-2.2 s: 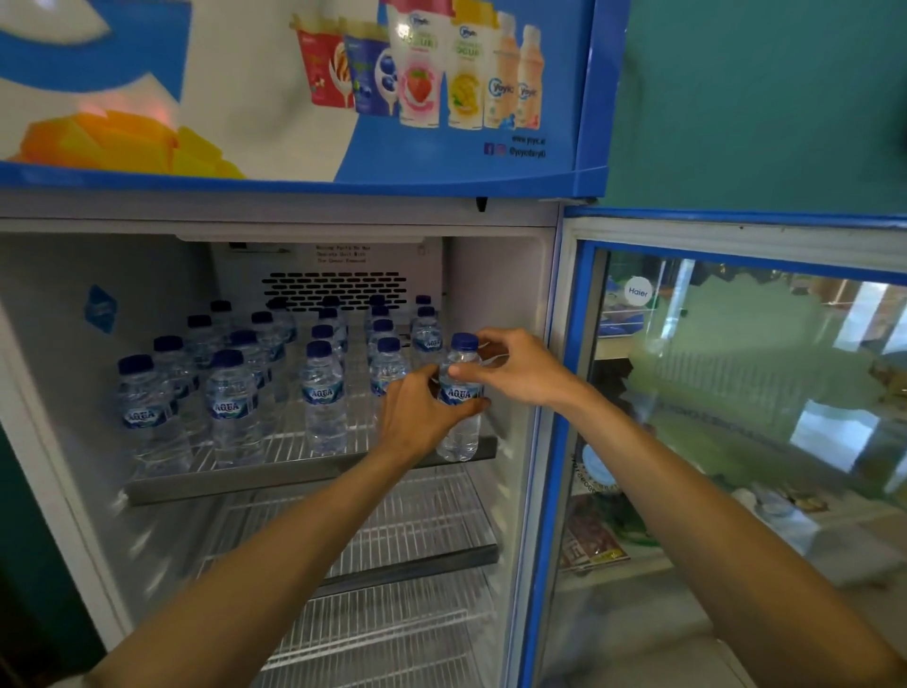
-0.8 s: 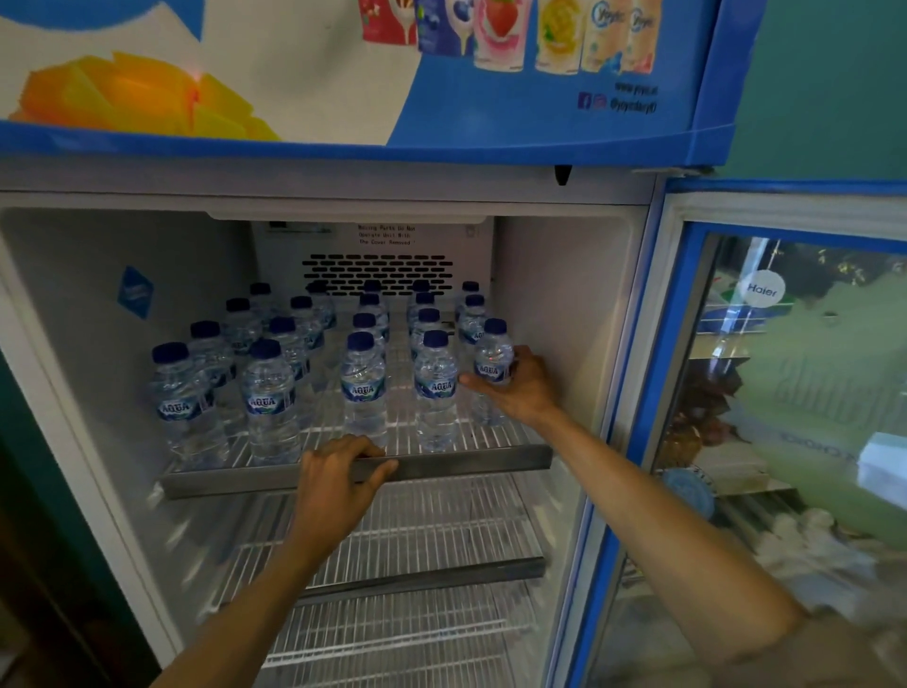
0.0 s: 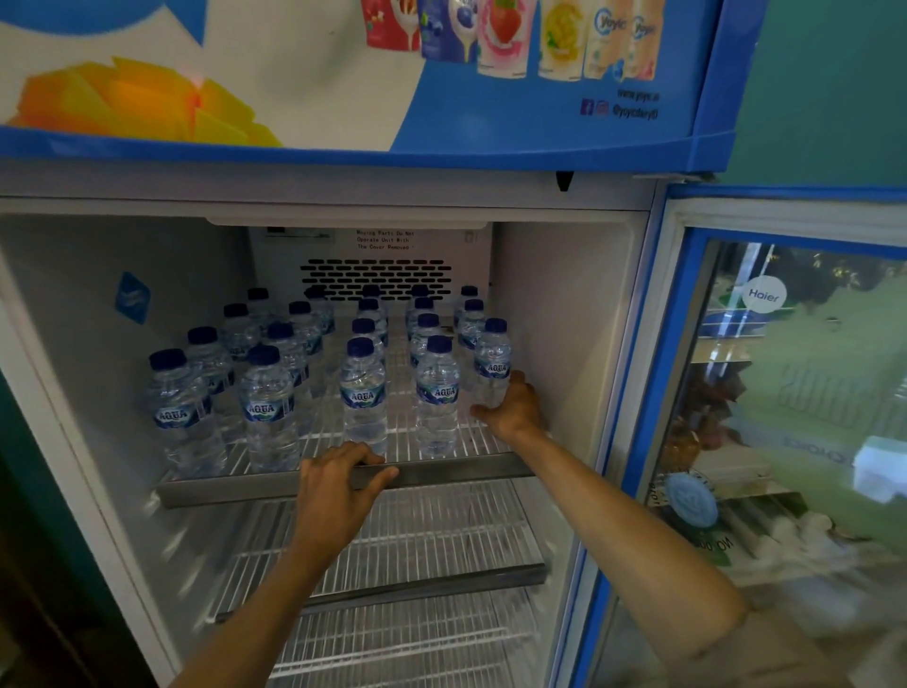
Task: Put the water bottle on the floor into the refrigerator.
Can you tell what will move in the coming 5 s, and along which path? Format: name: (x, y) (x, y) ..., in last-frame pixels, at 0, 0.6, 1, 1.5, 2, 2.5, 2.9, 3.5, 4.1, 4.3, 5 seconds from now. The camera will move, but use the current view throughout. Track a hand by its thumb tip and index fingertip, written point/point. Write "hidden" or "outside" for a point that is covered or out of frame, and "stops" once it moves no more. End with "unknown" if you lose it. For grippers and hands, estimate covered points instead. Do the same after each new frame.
left hand: (393, 467)/(382, 469) (392, 467)/(382, 470) (393, 469)/(382, 472) (393, 470)/(381, 473) (392, 486)/(384, 454) (446, 640)/(427, 583) outside unknown
right hand: (469, 410)/(504, 375) (464, 405)/(497, 369) (470, 403)/(502, 372) (461, 405)/(499, 377) (495, 408)/(519, 383) (567, 548)/(595, 511) outside unknown

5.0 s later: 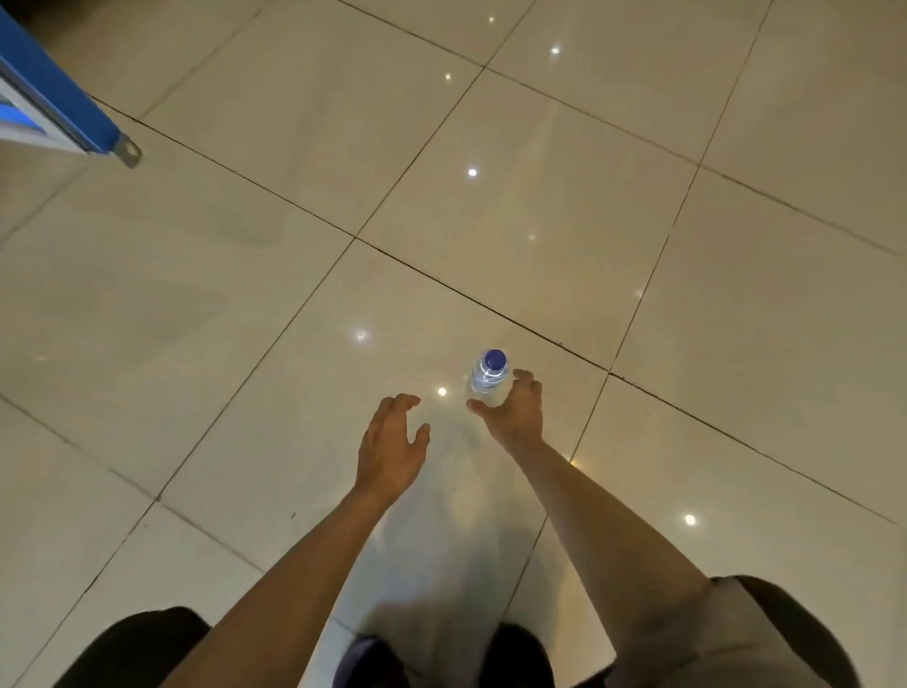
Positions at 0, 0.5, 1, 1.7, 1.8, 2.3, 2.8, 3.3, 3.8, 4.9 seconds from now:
left hand: (426, 425)/(419, 400) (416, 384)/(407, 358) unknown
right hand: (466, 404)/(512, 376) (472, 377)/(495, 362) unknown

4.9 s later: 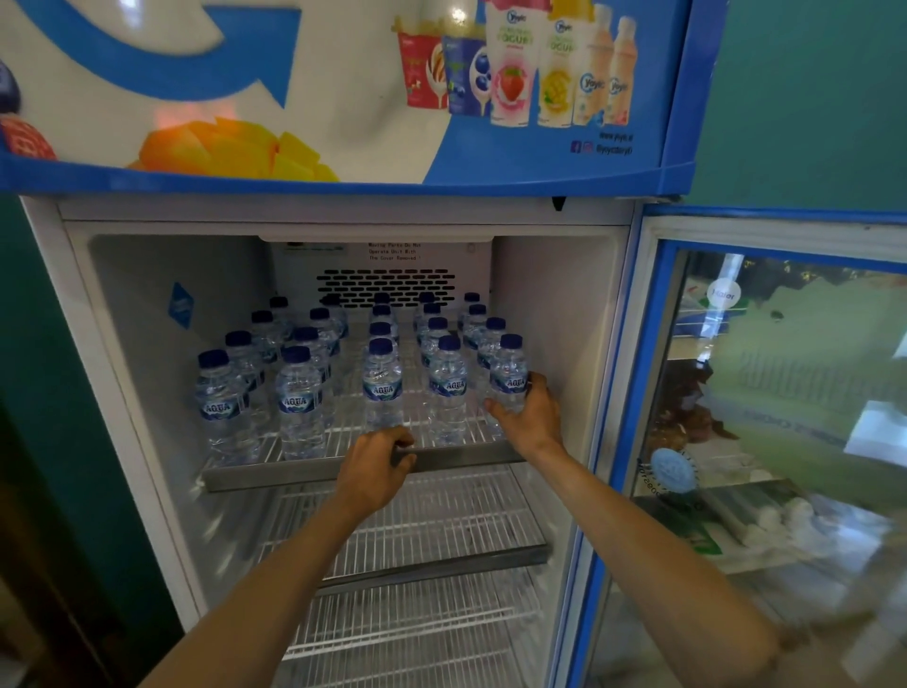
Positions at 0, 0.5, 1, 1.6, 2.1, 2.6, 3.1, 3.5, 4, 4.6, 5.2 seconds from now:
left hand: (413, 456)/(412, 443) (399, 462)/(394, 437) (430, 681)/(417, 624) outside (235, 554)/(226, 512) (276, 487)/(275, 455) (295, 476)/(295, 468) (296, 482)/(294, 470) (291, 483)/(297, 467) (290, 473)/(299, 461) (293, 473)/(298, 463)
right hand: (483, 401)/(519, 377) (511, 399)/(554, 367) (580, 588)/(610, 529) outside/(536, 618) (409, 478)/(453, 443) (423, 424)/(466, 392) (426, 415)/(462, 392) (421, 413)/(460, 392) (418, 289)/(428, 278) (432, 336)/(431, 318) (485, 333)/(495, 318)

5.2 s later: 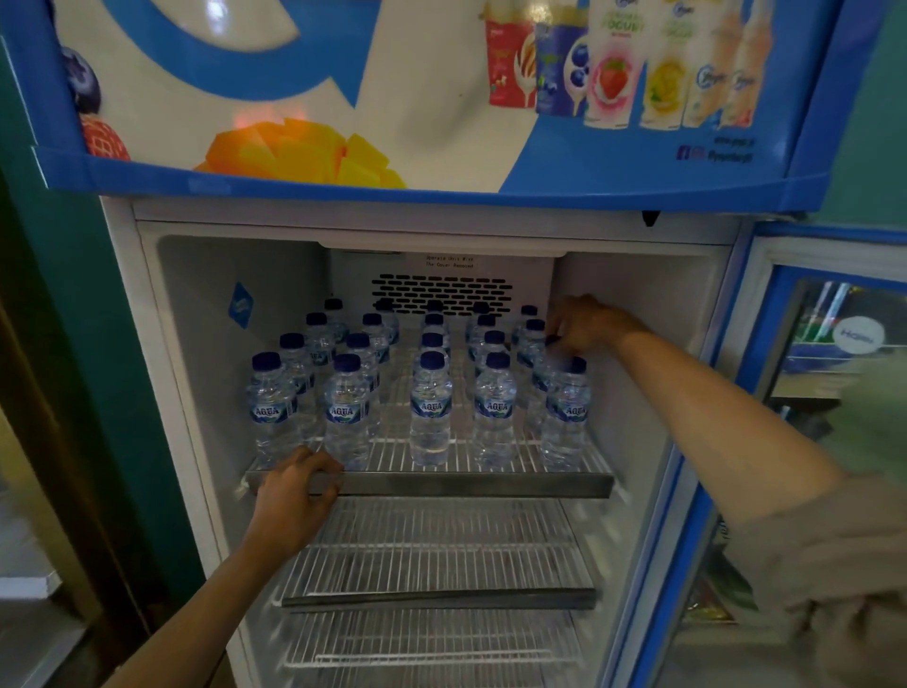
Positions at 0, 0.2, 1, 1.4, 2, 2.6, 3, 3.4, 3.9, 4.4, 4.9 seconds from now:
right hand: (543, 353)/(554, 336) (542, 367)/(549, 338) (542, 358)/(545, 336) (530, 337)/(545, 321) (496, 346)/(497, 337) (495, 347)/(499, 339) (539, 362)/(546, 341) (547, 358)/(548, 342) (488, 352)/(500, 342) (481, 354)/(487, 335) (482, 333)/(494, 314)

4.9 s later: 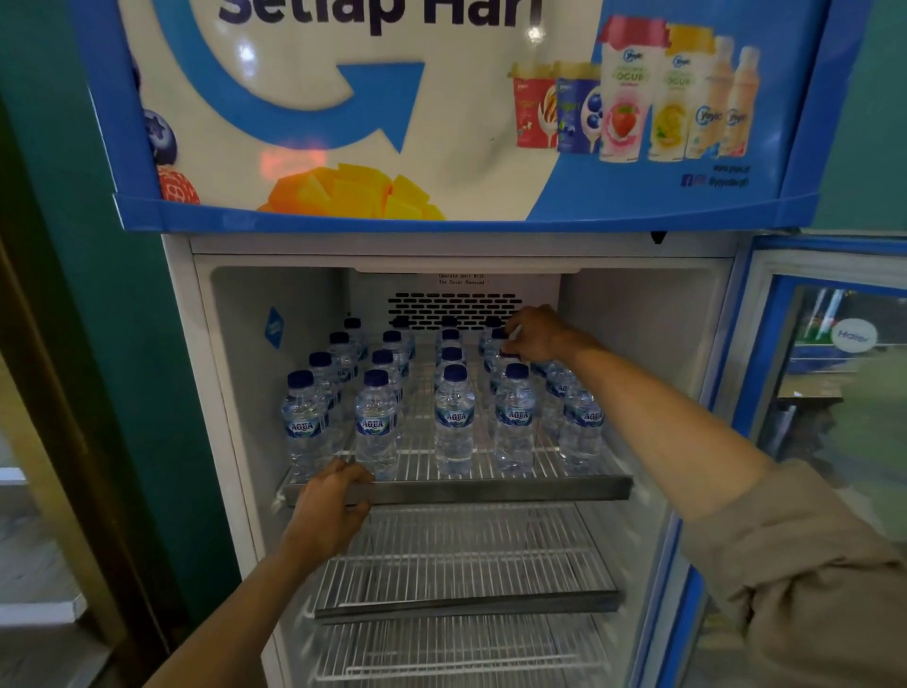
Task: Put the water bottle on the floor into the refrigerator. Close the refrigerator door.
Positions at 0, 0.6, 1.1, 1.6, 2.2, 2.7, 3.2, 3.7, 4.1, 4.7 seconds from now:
blue-framed glass refrigerator door: (822, 461) (822, 461) (822, 461) (822, 461) outside outside outside outside (550, 630) (543, 554)
left hand: (368, 501)/(374, 483) (433, 507)/(426, 459) outside unknown
right hand: (499, 345)/(509, 326) (542, 472)/(568, 436) outside unknown

